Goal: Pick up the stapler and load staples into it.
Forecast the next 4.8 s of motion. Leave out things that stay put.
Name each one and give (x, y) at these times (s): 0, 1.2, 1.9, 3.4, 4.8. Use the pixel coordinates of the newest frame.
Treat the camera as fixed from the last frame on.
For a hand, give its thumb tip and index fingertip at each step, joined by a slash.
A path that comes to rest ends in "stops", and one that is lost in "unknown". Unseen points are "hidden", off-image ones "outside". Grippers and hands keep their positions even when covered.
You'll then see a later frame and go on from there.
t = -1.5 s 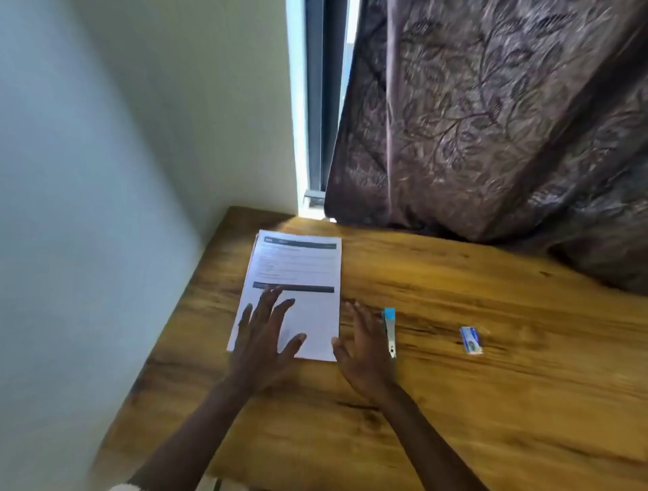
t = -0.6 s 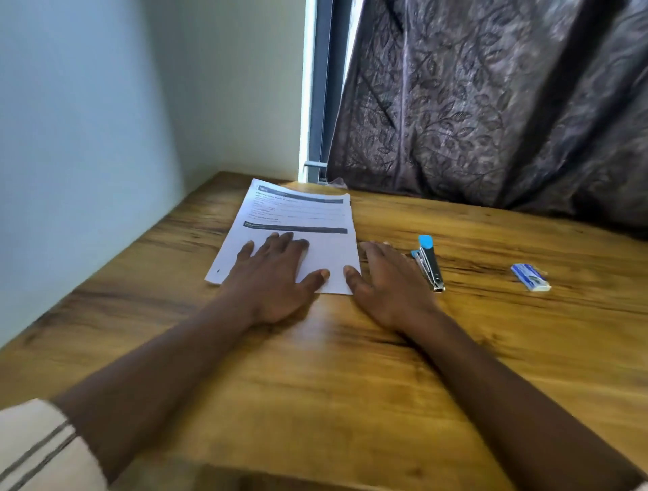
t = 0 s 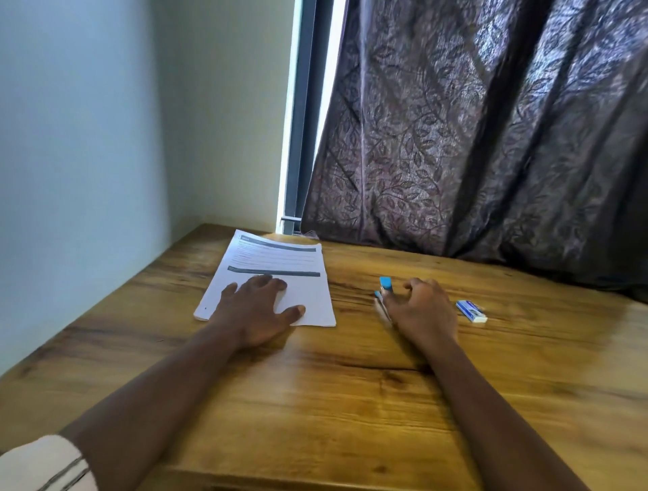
metal stapler with blue tips: (386, 301) (372, 273) (374, 272) (372, 265) (368, 273)
left hand: (302, 304)/(286, 280) (364, 285)/(373, 254) (367, 280)/(371, 254) (367, 262)/(349, 255) (355, 273)/(360, 271)
right hand: (382, 290)/(405, 283) (364, 280)/(366, 275) (367, 276)/(368, 264) (379, 263)/(374, 249) (370, 270)/(366, 259)

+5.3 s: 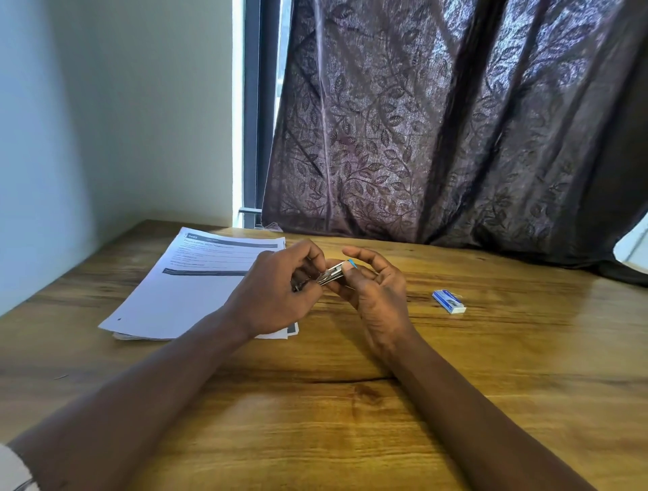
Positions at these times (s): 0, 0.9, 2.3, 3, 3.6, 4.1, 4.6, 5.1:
metal stapler with blue tips: (332, 274) (323, 307) (325, 319) (327, 326) (336, 327) (346, 328) (349, 311) (356, 324)
left hand: (319, 284)/(326, 273) (322, 271)/(321, 275) (329, 305)/(337, 297) (330, 315)/(336, 309) (327, 297)/(328, 297) (312, 305)/(303, 310) (320, 306)/(317, 302) (322, 308)/(326, 301)
right hand: (344, 267)/(343, 252) (351, 261)/(347, 255) (342, 270)/(340, 270) (340, 274)/(339, 277) (345, 276)/(344, 279) (353, 277)/(352, 274) (346, 297)/(342, 277) (361, 308)/(347, 298)

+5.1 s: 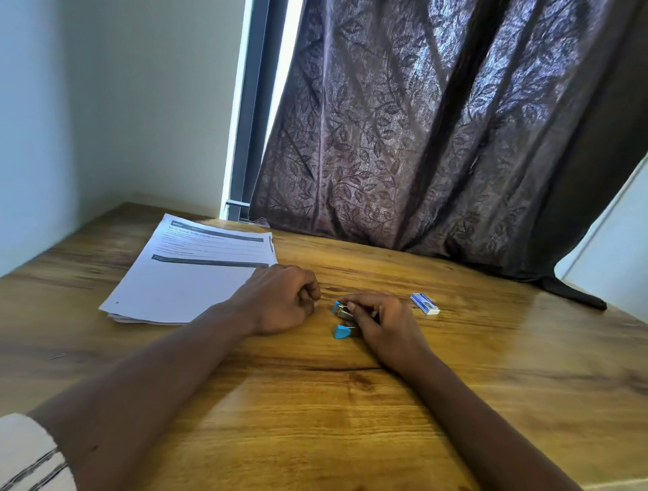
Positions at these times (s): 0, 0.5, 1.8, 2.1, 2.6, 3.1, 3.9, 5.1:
metal stapler with blue tips: (348, 319) (361, 325) stops
small blue and white staple box: (425, 304) (424, 299) (348, 270) (343, 270) (352, 275) (349, 281) (352, 280) (348, 288)
left hand: (315, 302)/(319, 297) (340, 321)/(321, 277) (328, 278)/(336, 255) (324, 275)/(331, 253) (324, 278)/(326, 259) (327, 280)/(321, 268) (313, 277)/(323, 268) (322, 292)/(333, 283)
right hand: (352, 304)/(339, 294) (410, 291)/(424, 284) (351, 278)/(344, 260) (352, 283)/(339, 264) (358, 278)/(344, 270) (350, 283)/(342, 272) (350, 281)/(345, 270) (344, 286)/(339, 277)

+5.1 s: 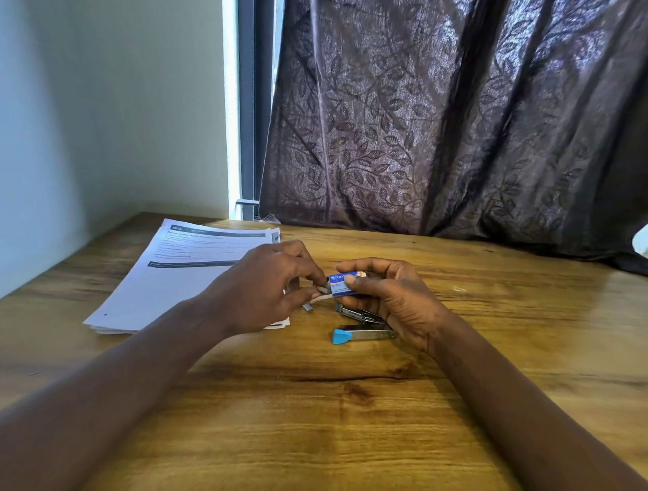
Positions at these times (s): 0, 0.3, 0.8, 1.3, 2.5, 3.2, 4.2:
small blue and white staple box: (344, 283) (344, 284) (349, 285) (346, 287) (359, 277) (358, 277) (344, 284)
short strip of staples: hidden hidden (328, 283) (325, 286) (305, 327) stops
left hand: (318, 290)/(330, 279) (317, 289)/(327, 280) (320, 279)/(330, 274) (317, 279)/(327, 275) (303, 296)/(313, 292) (309, 309)/(312, 304) (317, 274)/(329, 270)
right hand: (343, 281)/(337, 271) (343, 282)/(337, 273) (348, 281)/(339, 272) (345, 283)/(336, 275) (357, 275)/(353, 269) (357, 275)/(352, 269) (342, 282)/(340, 274)

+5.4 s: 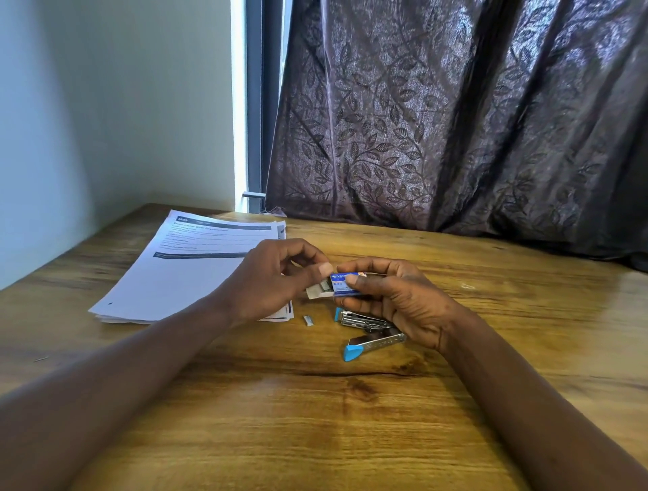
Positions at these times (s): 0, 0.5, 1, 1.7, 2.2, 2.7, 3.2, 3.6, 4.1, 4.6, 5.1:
metal stapler with blue tips: (370, 332) (370, 332) (370, 332) (370, 332) (370, 332) (370, 332) (370, 332) (358, 336) (357, 337) (355, 326) (363, 291)
small blue and white staple box: (344, 284) (348, 276) (345, 277) (337, 283) (356, 261) (418, 283) (418, 290) stops
left hand: (327, 268)/(328, 266) (321, 282)/(323, 262) (327, 291)/(324, 273) (339, 306)/(340, 265) (353, 309)/(343, 246) (362, 352)/(367, 284) (363, 363)/(369, 294) (335, 321)/(353, 292) (313, 321)/(323, 314) (317, 311)/(323, 310) (329, 280)/(332, 291)
right hand: (346, 283)/(337, 273) (351, 277)/(343, 268) (349, 280)/(340, 267) (337, 287)/(329, 256) (363, 262)/(358, 243) (421, 276)/(426, 279) (427, 277)/(436, 287) (354, 312)/(356, 316) (370, 331)/(356, 310) (340, 341)/(337, 302) (367, 274)/(367, 291)

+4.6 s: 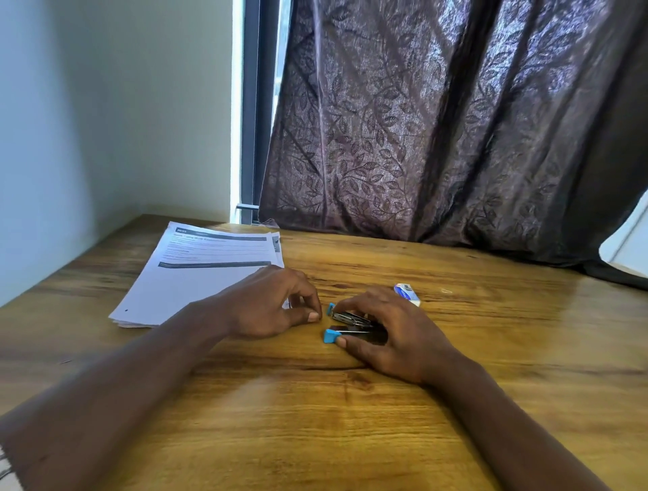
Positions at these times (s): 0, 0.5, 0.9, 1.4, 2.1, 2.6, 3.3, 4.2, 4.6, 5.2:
metal stapler with blue tips: (354, 325) (360, 295) (360, 300) (356, 305) (356, 297) (350, 299) (346, 301) (346, 298) (345, 300) (343, 302)
short strip of staples: hidden hidden hidden hidden (316, 278) (322, 289) (325, 298) hidden hidden hidden
left hand: (317, 315)/(322, 313) (327, 287)/(331, 296) (333, 288)/(352, 266) (324, 289)/(340, 272) (310, 277)/(320, 270) (317, 288)/(324, 280) (320, 294)/(326, 289) (318, 301)/(324, 293) (305, 304)/(321, 295) (308, 314)/(320, 302)
right hand: (339, 340)/(335, 306) (362, 280)/(361, 296) (350, 302)/(352, 287) (346, 304)/(359, 290) (351, 305)/(361, 297) (343, 307)/(352, 297) (336, 309)/(345, 299) (344, 303)/(348, 293) (347, 303)/(352, 290) (342, 307)/(348, 294)

